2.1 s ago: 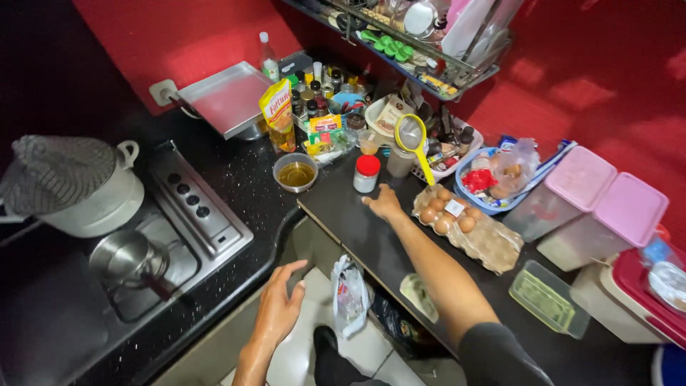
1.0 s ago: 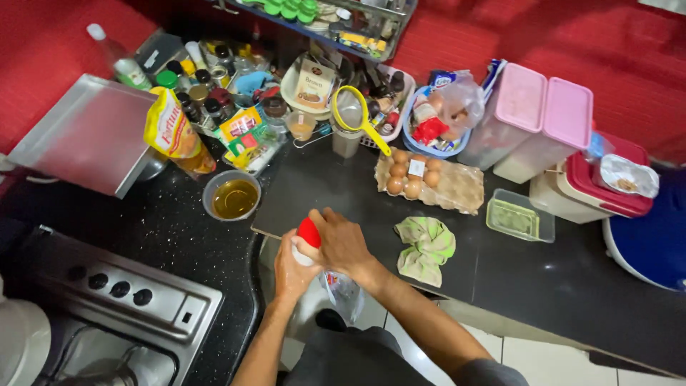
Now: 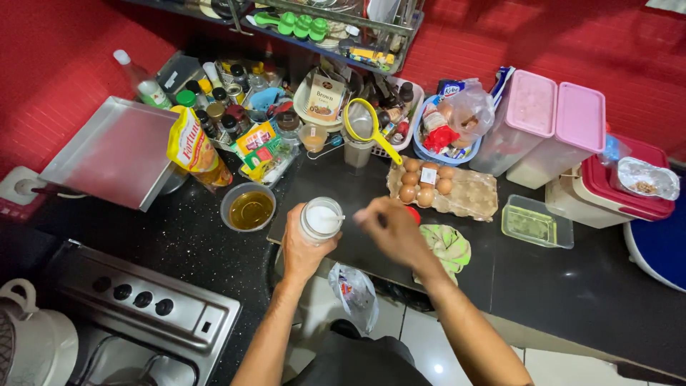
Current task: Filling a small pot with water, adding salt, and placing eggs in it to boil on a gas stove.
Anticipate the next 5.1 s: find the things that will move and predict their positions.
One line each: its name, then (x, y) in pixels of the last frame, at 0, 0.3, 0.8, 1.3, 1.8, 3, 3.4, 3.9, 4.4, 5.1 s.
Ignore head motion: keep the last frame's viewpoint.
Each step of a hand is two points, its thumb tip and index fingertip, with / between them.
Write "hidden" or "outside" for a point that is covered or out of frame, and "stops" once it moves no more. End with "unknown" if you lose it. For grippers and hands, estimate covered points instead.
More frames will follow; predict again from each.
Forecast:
clear salt jar: (320, 221) (312, 226) (277, 243) (198, 299) outside outside outside outside (279, 275) (343, 227)
red jar lid: (412, 216) (412, 216) (412, 216) (412, 216) (412, 216) (412, 216) (412, 216) (412, 216) (407, 220) (368, 210)
small white plastic spoon: (334, 219) (325, 215) (289, 244) (199, 292) outside hidden outside outside hidden hidden
left hand: (339, 236)/(307, 205) (327, 239)/(296, 206) (296, 253)/(256, 225) (229, 301)/(169, 289) outside outside outside outside (305, 284)/(262, 260) (359, 242)/(332, 212)
right hand: (359, 214)/(372, 216) (332, 222)/(341, 219) (307, 246)/(311, 241) (225, 278)/(232, 275) outside/(89, 385) outside outside outside/(158, 371) (404, 235)/(416, 212) (373, 225)/(360, 188)

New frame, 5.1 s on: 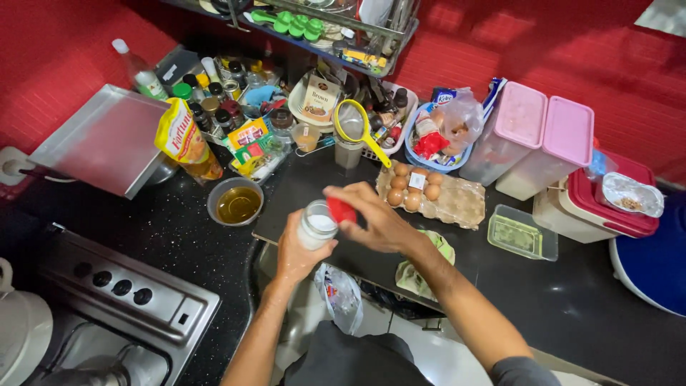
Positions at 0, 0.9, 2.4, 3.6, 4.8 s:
clear salt jar: (317, 225) (306, 197) (320, 175) stops
red jar lid: (341, 209) (306, 186) (321, 161) stops
left hand: (334, 241)/(309, 210) (324, 206)/(298, 189) (138, 217)/(116, 189) (115, 163)/(88, 142) (47, 255)/(26, 218)
right hand: (346, 224)/(334, 187) (342, 231)/(353, 203) outside outside (176, 245)/(169, 249)

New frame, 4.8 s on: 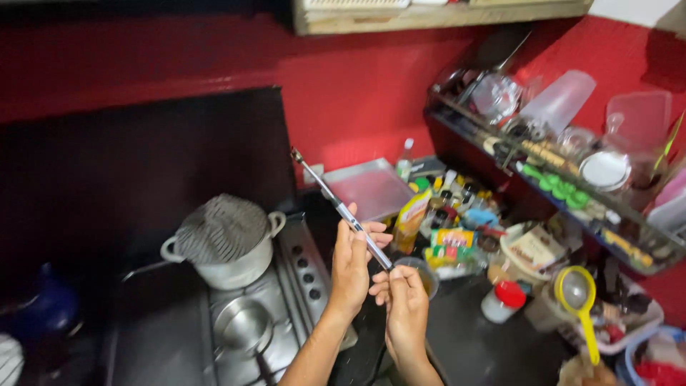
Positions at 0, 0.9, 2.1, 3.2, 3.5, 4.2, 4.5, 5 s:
long silver gas lighter: (343, 211) (219, 329) outside outside outside outside outside outside
left hand: (358, 232)/(357, 208) (207, 375)/(220, 368) outside outside outside outside outside outside
right hand: (397, 274)/(389, 274) outside (313, 287)/(322, 281) (314, 295)/(309, 293) (315, 295)/(309, 294) (295, 334)/(294, 346) (273, 370)/outside (265, 380)/outside

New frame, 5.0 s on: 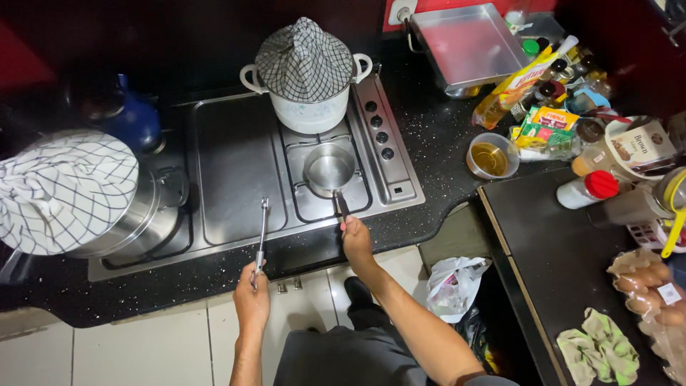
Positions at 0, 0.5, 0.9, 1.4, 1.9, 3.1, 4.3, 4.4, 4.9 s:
long silver gas lighter: (262, 244) (263, 240) (266, 238) (268, 215) (288, 192) (289, 188) outside outside hidden
left hand: (260, 276)/(261, 261) (261, 272)/(263, 258) (264, 269)/(267, 257) (269, 251)/(273, 240) (292, 230)/(294, 218) (294, 225)/(298, 213) (362, 151)/(353, 131) (357, 154)/(348, 134) (421, 174)/(425, 163)
right hand: (349, 218)/(342, 230) (347, 217)/(340, 229) (352, 215)/(343, 227) (397, 168)/(398, 164) (384, 156)/(389, 148) (383, 153)/(390, 146) outside outside (486, 201)/(492, 191)

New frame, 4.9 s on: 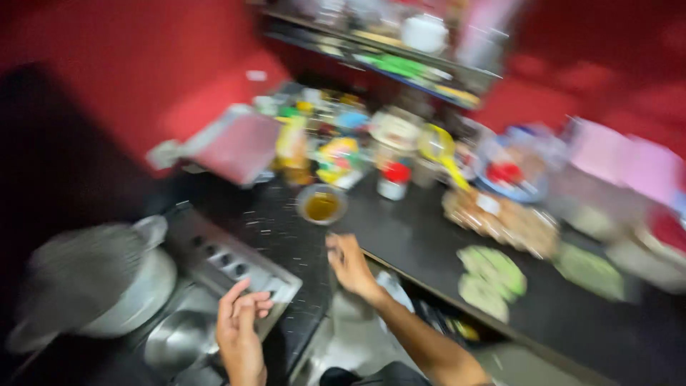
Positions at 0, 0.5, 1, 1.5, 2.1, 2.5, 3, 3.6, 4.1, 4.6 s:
clear plastic wrap with white label: (489, 205) (489, 205) (489, 205) (491, 208) (495, 203) (495, 202) (494, 199) (486, 189) (490, 184) (500, 187)
left hand: (250, 298)/(250, 281) (415, 310)/(418, 296) (485, 260)/(487, 255) (492, 229)/(485, 224) (488, 230)/(479, 225) (482, 235)/(474, 235) (481, 213)/(461, 215) (466, 212)/(455, 207) (453, 215)/(450, 209) (478, 202)/(464, 195)
right hand: (334, 253)/(331, 243) (605, 382)/(602, 374) (548, 264)/(543, 259) (499, 238)/(492, 232) (508, 213)/(504, 202) (496, 201)/(495, 200) (498, 200)/(493, 190) (491, 190)/(488, 187) (493, 173)/(491, 174) (502, 175)/(499, 173)

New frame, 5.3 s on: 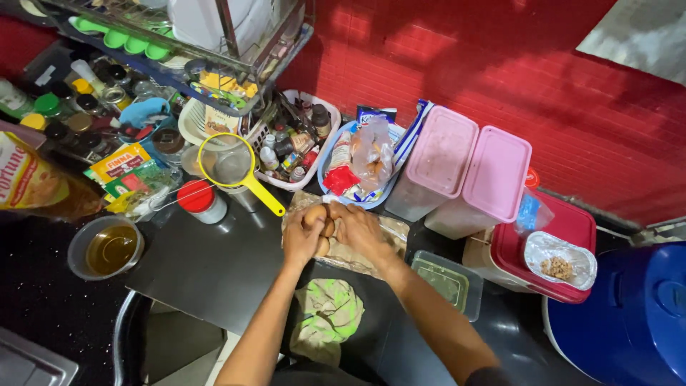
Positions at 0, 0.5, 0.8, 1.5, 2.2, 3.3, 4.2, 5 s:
brown egg: (314, 216) (302, 237) (295, 242) (277, 257) (295, 244) (280, 251) (271, 260) (267, 265)
brown egg: hidden hidden hidden hidden (325, 236) (289, 271) (274, 280) (272, 287)
left hand: (322, 219)/(311, 209) (292, 238)/(308, 223) (301, 247)/(292, 235) (265, 250)/(279, 241) (281, 239)/(307, 236) (263, 246)/(287, 242) (257, 255)/(269, 243) (242, 261)/(266, 246)
right hand: (341, 225)/(334, 201) (333, 215)/(335, 212) (330, 210)/(332, 207) (329, 213)/(333, 211) (327, 250)/(325, 232) (341, 234)/(335, 218) (328, 238)/(319, 229) (319, 230)/(302, 214)

